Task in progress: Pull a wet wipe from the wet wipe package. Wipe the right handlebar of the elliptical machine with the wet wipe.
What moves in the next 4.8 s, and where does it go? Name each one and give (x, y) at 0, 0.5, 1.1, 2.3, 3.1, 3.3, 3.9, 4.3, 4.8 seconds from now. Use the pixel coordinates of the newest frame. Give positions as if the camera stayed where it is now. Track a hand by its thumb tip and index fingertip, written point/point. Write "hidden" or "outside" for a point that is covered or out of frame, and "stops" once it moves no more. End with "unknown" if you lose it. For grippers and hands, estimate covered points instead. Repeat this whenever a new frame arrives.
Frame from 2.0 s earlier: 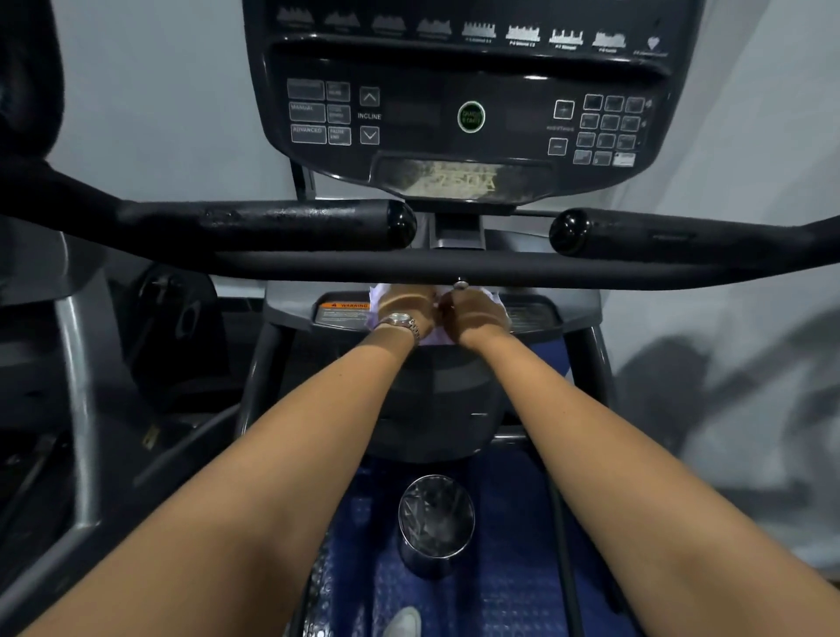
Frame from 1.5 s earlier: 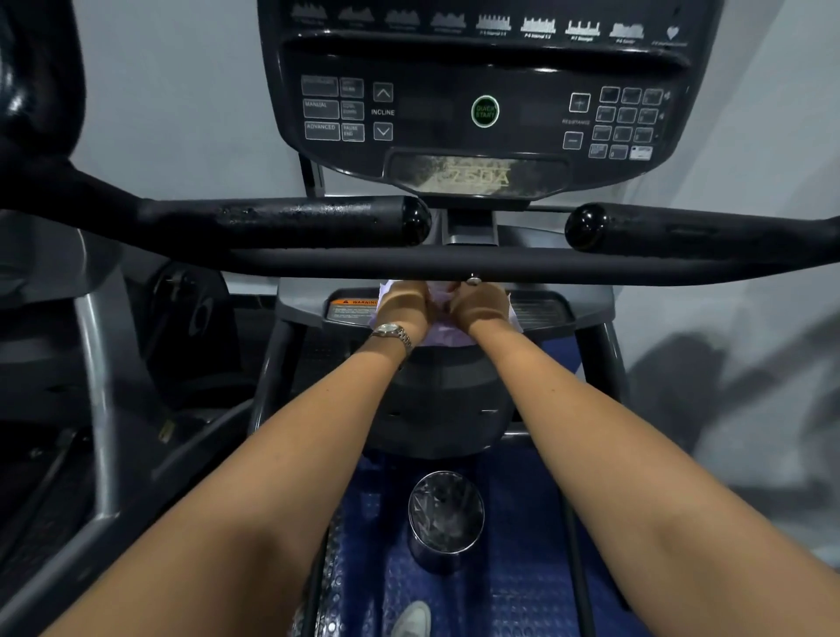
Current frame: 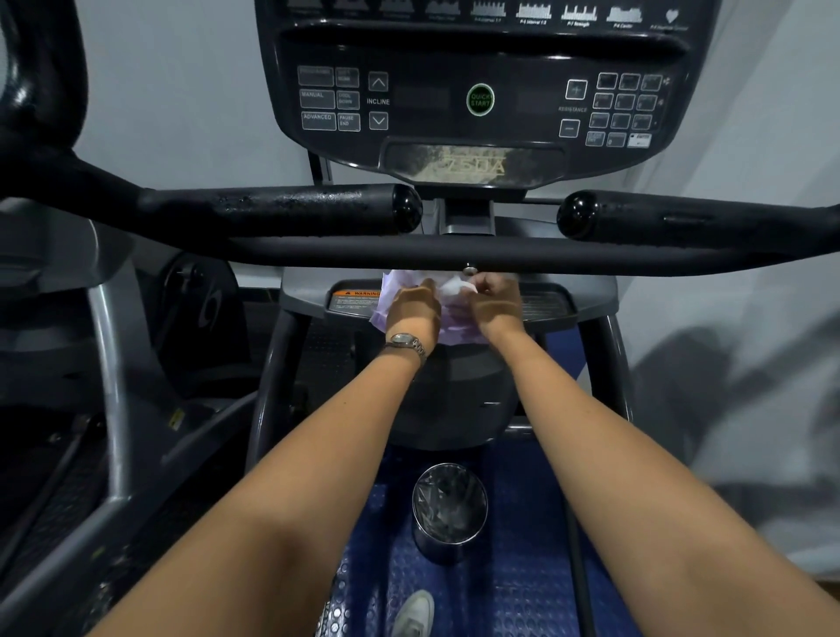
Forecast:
white wet wipe: (455, 288) (506, 298) (512, 309) (503, 330) (616, 563) (679, 614) outside outside outside
left hand: (420, 311)/(418, 287) (419, 313)/(425, 292) (443, 315)/(455, 295) (477, 317)/(475, 323) (657, 601)/(635, 601) outside outside outside outside
right hand: (461, 287)/(458, 290) (510, 300)/(498, 295) (530, 325)/(521, 308) (519, 326)/(506, 332) (634, 556)/(623, 579) (684, 616)/outside outside outside outside

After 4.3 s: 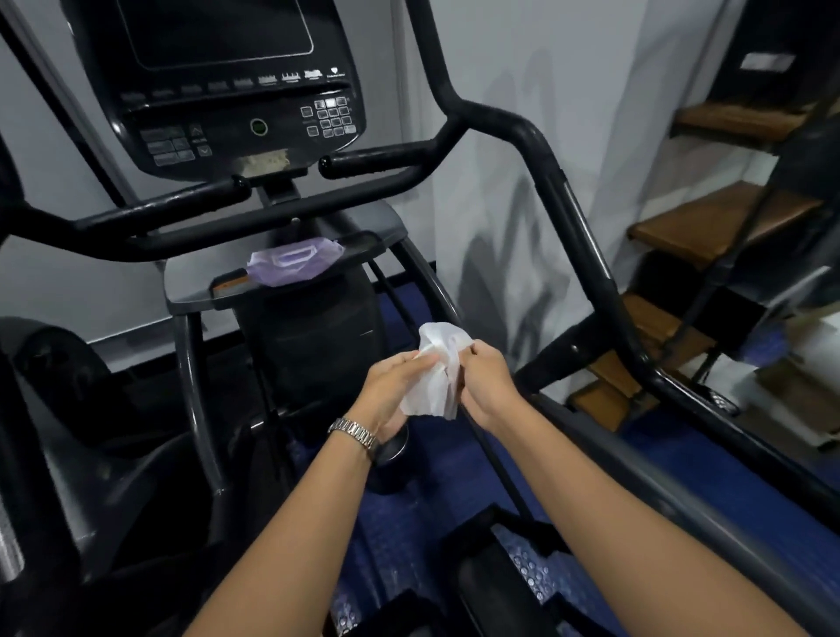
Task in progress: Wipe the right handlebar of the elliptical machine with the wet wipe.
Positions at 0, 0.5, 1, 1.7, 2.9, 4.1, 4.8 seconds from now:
white wet wipe: (437, 369) (503, 372) (600, 363) (834, 470) outside outside (770, 466)
left hand: (440, 360)/(438, 363) (501, 343)/(491, 346) (567, 362)/(573, 358) (726, 431)/(753, 409) (835, 492)/outside (781, 450)/(803, 446) (729, 421)/(754, 414)
right hand: (456, 358)/(442, 358) (521, 320)/(496, 343) (622, 321)/(594, 349) outside outside outside (773, 508)/(764, 464)

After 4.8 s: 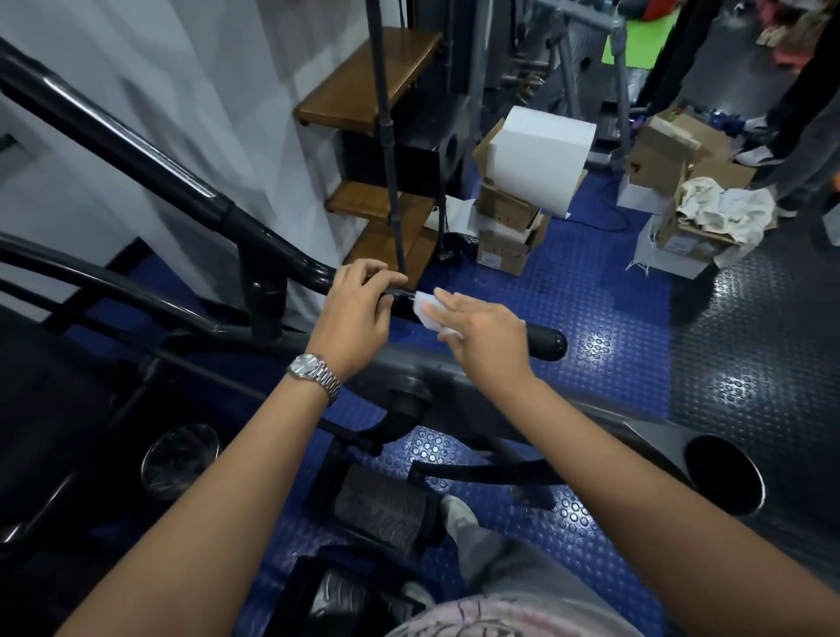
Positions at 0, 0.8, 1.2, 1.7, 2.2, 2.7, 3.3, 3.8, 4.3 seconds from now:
white wet wipe: (434, 314) (393, 313) (406, 314) (332, 291) (326, 298) (320, 307) (336, 301) (240, 261) (164, 208)
left hand: (385, 297)/(401, 278) (360, 307)/(379, 275) (214, 225)/(188, 173) (180, 210)/(155, 159) (180, 208)/(157, 161) (179, 210)/(158, 162) (182, 210)/(158, 163) (175, 229)/(158, 163) (135, 221)/(118, 143)
right hand: (449, 347)/(429, 316) (385, 298)/(372, 287) (408, 313)/(387, 288) (336, 287)/(320, 266) (319, 274)/(314, 256) (306, 276)/(308, 257) (322, 285)/(323, 279) (238, 237)/(237, 187) (126, 158)/(121, 107)

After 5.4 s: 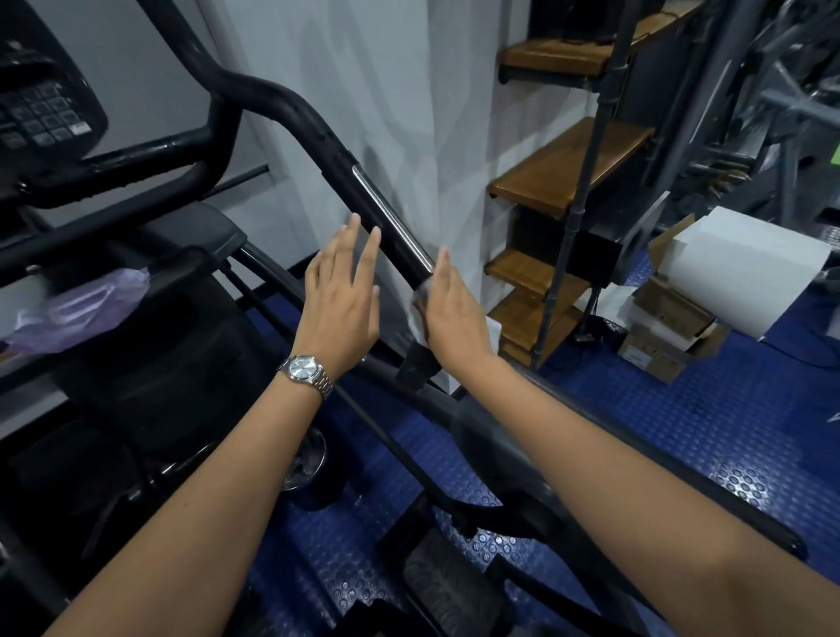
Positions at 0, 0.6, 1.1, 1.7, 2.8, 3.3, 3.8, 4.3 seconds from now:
white wet wipe: (430, 326) (428, 330) (412, 291) (387, 226) (346, 179) (352, 203) (324, 154) (331, 167)
left hand: (370, 292)/(370, 233) (375, 284)/(370, 226) (378, 270)/(377, 221) (351, 254)/(361, 212) (321, 230)/(319, 178) (305, 220)/(299, 166) (309, 203)/(303, 147) (292, 205)/(284, 157)
right hand: (427, 307)/(451, 253) (423, 301)/(451, 246) (419, 259)/(421, 232) (382, 213)/(383, 184) (356, 206)/(333, 147) (357, 208)/(341, 138) (338, 184)/(316, 133) (321, 130)/(311, 102)

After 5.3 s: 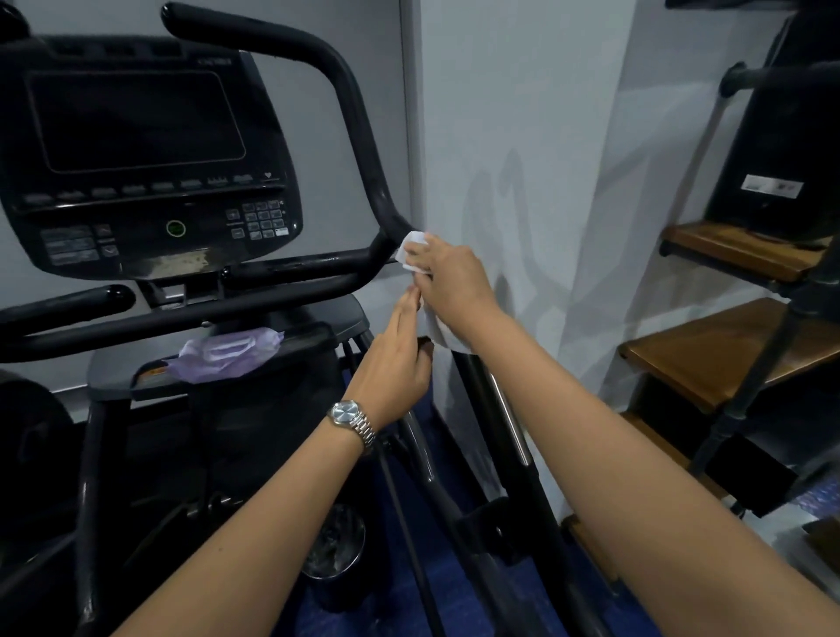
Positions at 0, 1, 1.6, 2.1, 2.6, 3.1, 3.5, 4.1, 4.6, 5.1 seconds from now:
white wet wipe: (421, 269) (400, 239) (418, 269) (418, 264) (423, 278) (409, 254) (387, 246) (384, 232) (378, 221) (350, 243)
left hand: (425, 345)/(419, 281) (396, 337)/(392, 280) (397, 281)/(390, 219) (385, 252)/(391, 209) (387, 242)/(399, 204) (377, 250)/(395, 220) (351, 249)/(364, 212) (342, 259)/(354, 225) (325, 274)/(333, 240) (284, 279)/(289, 247)
right hand: (425, 265)/(412, 246) (422, 256)/(402, 240) (413, 253)/(386, 223) (402, 232)/(400, 236) (408, 243)/(399, 242) (411, 238)/(401, 237) (386, 222)/(382, 217) (392, 228)/(386, 210) (376, 222)/(374, 192) (332, 255)/(329, 266)

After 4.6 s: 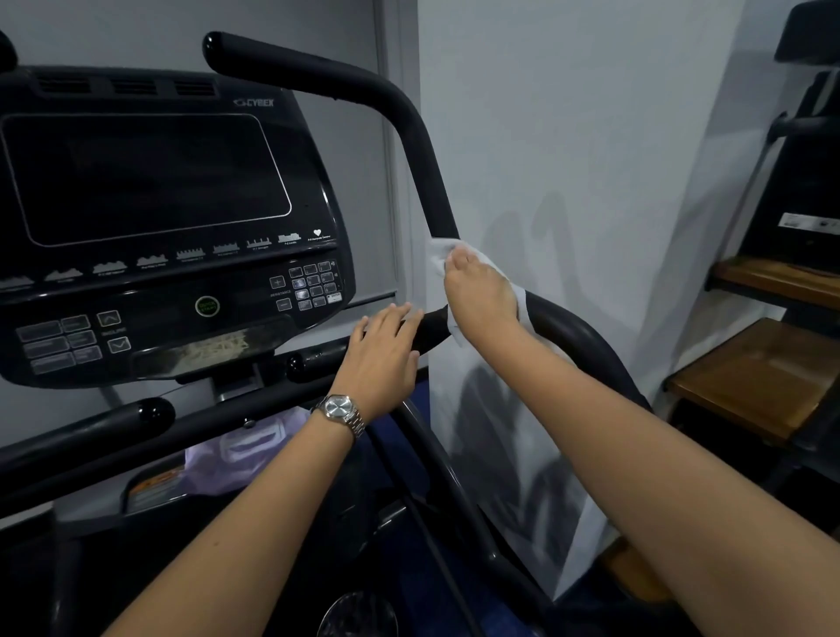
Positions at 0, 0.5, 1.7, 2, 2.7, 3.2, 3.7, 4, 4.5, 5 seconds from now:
white wet wipe: (466, 282) (432, 309) (419, 362) (397, 363) (400, 364) (396, 363) (294, 404) (310, 337) (410, 327) (360, 346)
left hand: (413, 351)/(418, 308) (365, 363)/(366, 321) (164, 418)/(149, 400) (160, 425)/(145, 412) stops
right hand: (465, 284)/(457, 249) (412, 325)/(405, 338) (420, 338)/(402, 338) (383, 343)/(369, 319) (380, 349)/(370, 337) (381, 337)/(370, 326) (264, 376)/(283, 388) (322, 395)/(294, 393) (423, 346)/(395, 320) (332, 377)/(307, 346)

